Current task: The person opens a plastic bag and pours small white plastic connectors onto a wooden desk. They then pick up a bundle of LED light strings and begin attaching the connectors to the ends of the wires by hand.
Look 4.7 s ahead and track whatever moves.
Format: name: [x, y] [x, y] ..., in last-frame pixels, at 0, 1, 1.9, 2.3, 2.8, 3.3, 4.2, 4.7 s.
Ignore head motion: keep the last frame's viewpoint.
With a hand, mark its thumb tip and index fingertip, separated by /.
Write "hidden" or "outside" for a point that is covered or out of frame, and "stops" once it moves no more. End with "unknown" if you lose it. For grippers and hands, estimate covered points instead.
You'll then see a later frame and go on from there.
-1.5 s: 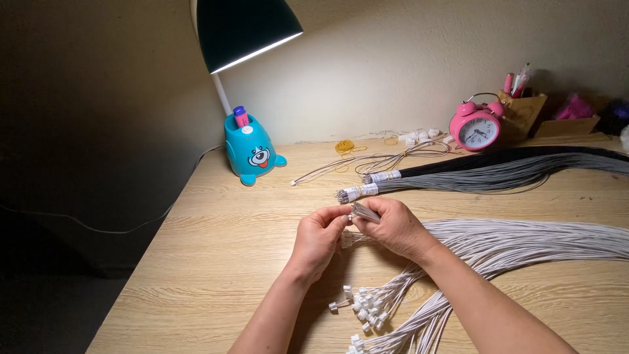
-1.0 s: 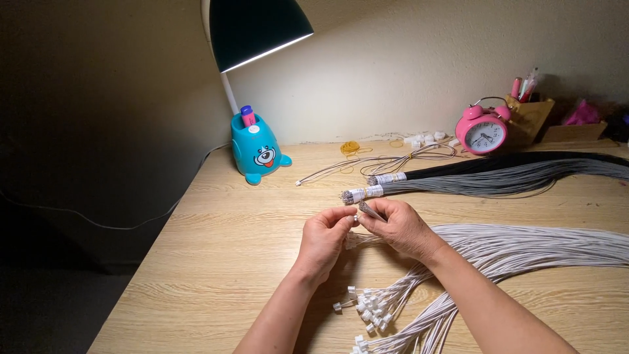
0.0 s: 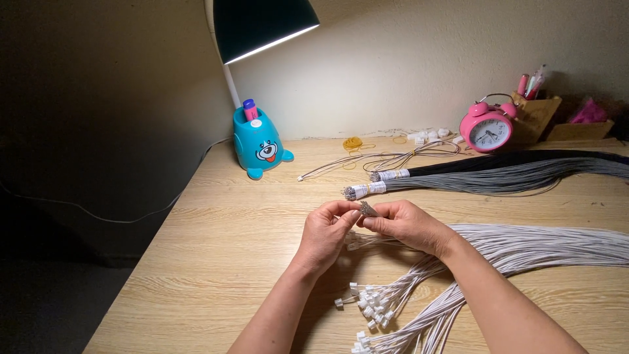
left hand: [358, 212]/[361, 204] [353, 213]/[358, 215] [327, 225]/[326, 221] [357, 217]/[352, 205] [354, 215]/[354, 209] [353, 219]/[355, 210] [356, 219]/[359, 212] [357, 220]/[360, 212]
right hand: [358, 224]/[368, 232] [364, 219]/[365, 215] [362, 220]/[365, 223] stops

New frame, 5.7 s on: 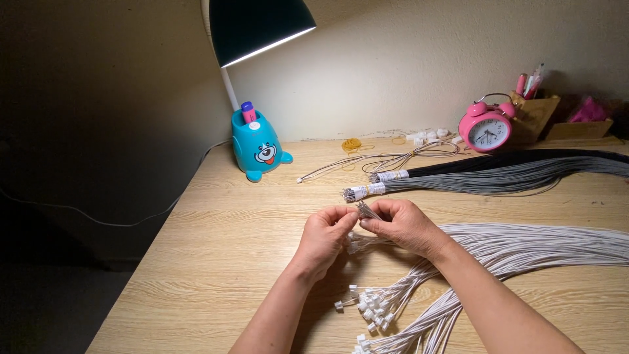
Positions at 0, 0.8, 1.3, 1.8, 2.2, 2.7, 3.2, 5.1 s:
bundle of white wires: [479, 235] [480, 235] [478, 234] [476, 230] [486, 230] [494, 228] [495, 234] [487, 235]
left hand: [361, 214]/[362, 213] [356, 219]/[356, 221] [367, 236]/[358, 251] [381, 262]/[363, 271] [399, 258]/[377, 244] [393, 288]/[391, 300] [397, 305]/[382, 295] [376, 280]/[379, 274]
right hand: [360, 226]/[362, 223] [362, 218]/[363, 218] [365, 208]/[372, 216] [364, 215]/[367, 215] [368, 198]/[373, 208] [462, 110]/[461, 132] [354, 222]/[356, 214] outside

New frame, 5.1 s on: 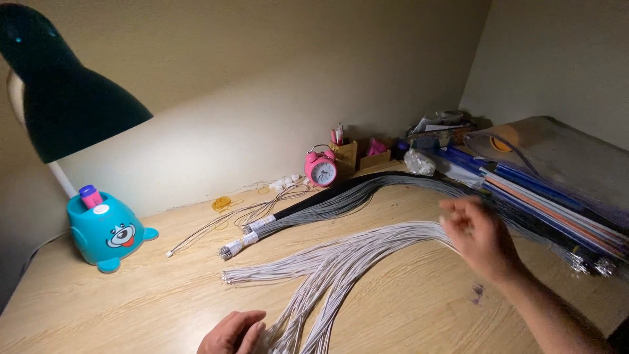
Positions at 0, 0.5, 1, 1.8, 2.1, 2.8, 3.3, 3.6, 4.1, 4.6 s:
clear plastic bag: [419, 162] [410, 157] [343, 162] [219, 273] [228, 273] [226, 279] [228, 279] [232, 282] [220, 274] [236, 275]
yellow rubber band: hidden hidden hidden hidden [210, 241] [208, 247] [215, 248] [216, 252] [229, 245] [222, 238]
right hand: [443, 224]/[444, 208] [403, 161]/[411, 152] [356, 152]/[352, 144] [210, 243]/[204, 238] [217, 243]/[214, 235] [214, 252]/[207, 243] [219, 246]/[224, 252] [223, 248]/[225, 248] [235, 227]/[242, 233] [222, 233]/[223, 240]

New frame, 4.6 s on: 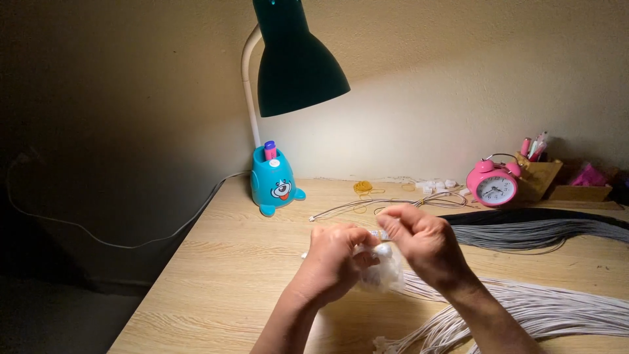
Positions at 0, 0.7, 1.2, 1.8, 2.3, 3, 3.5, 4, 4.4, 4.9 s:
clear plastic bag: [379, 267] [369, 260] [360, 286] [348, 268] [343, 252] [363, 254] [388, 232] [384, 239] [364, 243] [370, 264]
pile of small white connectors: hidden hidden hidden hidden hidden hidden [403, 216] [395, 230] [388, 239] [391, 259]
yellow rubber band: [379, 226] [386, 218] [379, 228] [390, 208] hidden hidden hidden hidden hidden hidden
left hand: [378, 260]/[375, 254] [362, 241]/[367, 234] [358, 258]/[356, 268] [343, 244]/[345, 251] [328, 225]/[336, 234] [335, 218]/[353, 200] [326, 227]/[325, 242] [340, 233]/[341, 209] [297, 222]/[289, 239] [321, 264]/[317, 252]
right hand: [382, 222]/[379, 228] [389, 217]/[387, 225] [390, 226]/[381, 226] [394, 202]/[389, 205] [388, 168]/[390, 183] [374, 237]/[357, 238] [396, 231]/[407, 205] [389, 237]/[403, 217] [382, 243]/[397, 209] [388, 237]/[389, 224]

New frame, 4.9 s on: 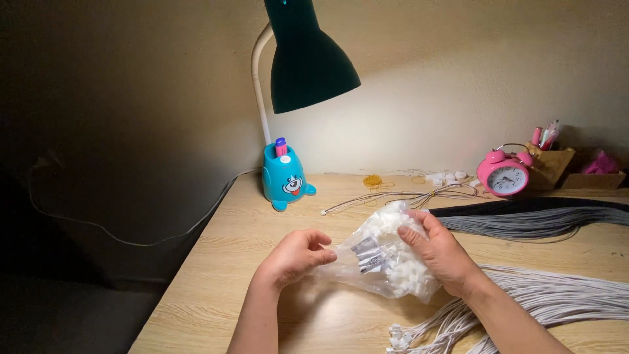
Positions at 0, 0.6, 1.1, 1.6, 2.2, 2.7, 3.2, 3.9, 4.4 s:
clear plastic bag: [383, 255] [381, 245] [372, 238] [348, 234] [344, 224] [346, 202] [389, 202] [588, 147] outside
pile of small white connectors: [403, 251] [400, 243] [387, 242] [356, 269] [358, 283] stops
folded paper slip: hidden hidden hidden hidden [350, 259] [347, 248] stops
left hand: [335, 255]/[330, 244] [319, 227]/[325, 225] [316, 226]/[328, 219] [320, 225]/[333, 211] [326, 225]/[330, 231] [302, 221]/[323, 213] [299, 225]/[326, 215] [327, 214]/[321, 187] [315, 226]/[311, 213]
right hand: [401, 228]/[401, 215] [399, 203]/[392, 196] [373, 204]/[368, 187] [342, 194]/[332, 188] [360, 196]/[359, 198] [378, 167]/[376, 184] [446, 169]/[428, 162] outside outside

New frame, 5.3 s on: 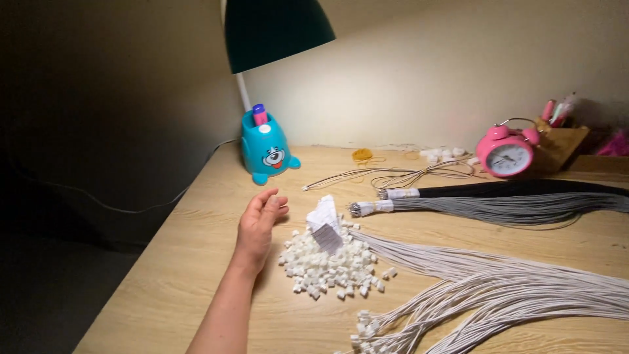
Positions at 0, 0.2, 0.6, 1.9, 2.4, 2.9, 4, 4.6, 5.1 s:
clear plastic bag: hidden hidden hidden outside outside outside [406, 246] [411, 239] [434, 229]
folded paper slip: [325, 225] [325, 225] [324, 222] outside outside outside [557, 191] [428, 229] [434, 203]
left hand: [275, 198]/[276, 189] [292, 203]/[291, 191] [338, 238]/[324, 201] unknown

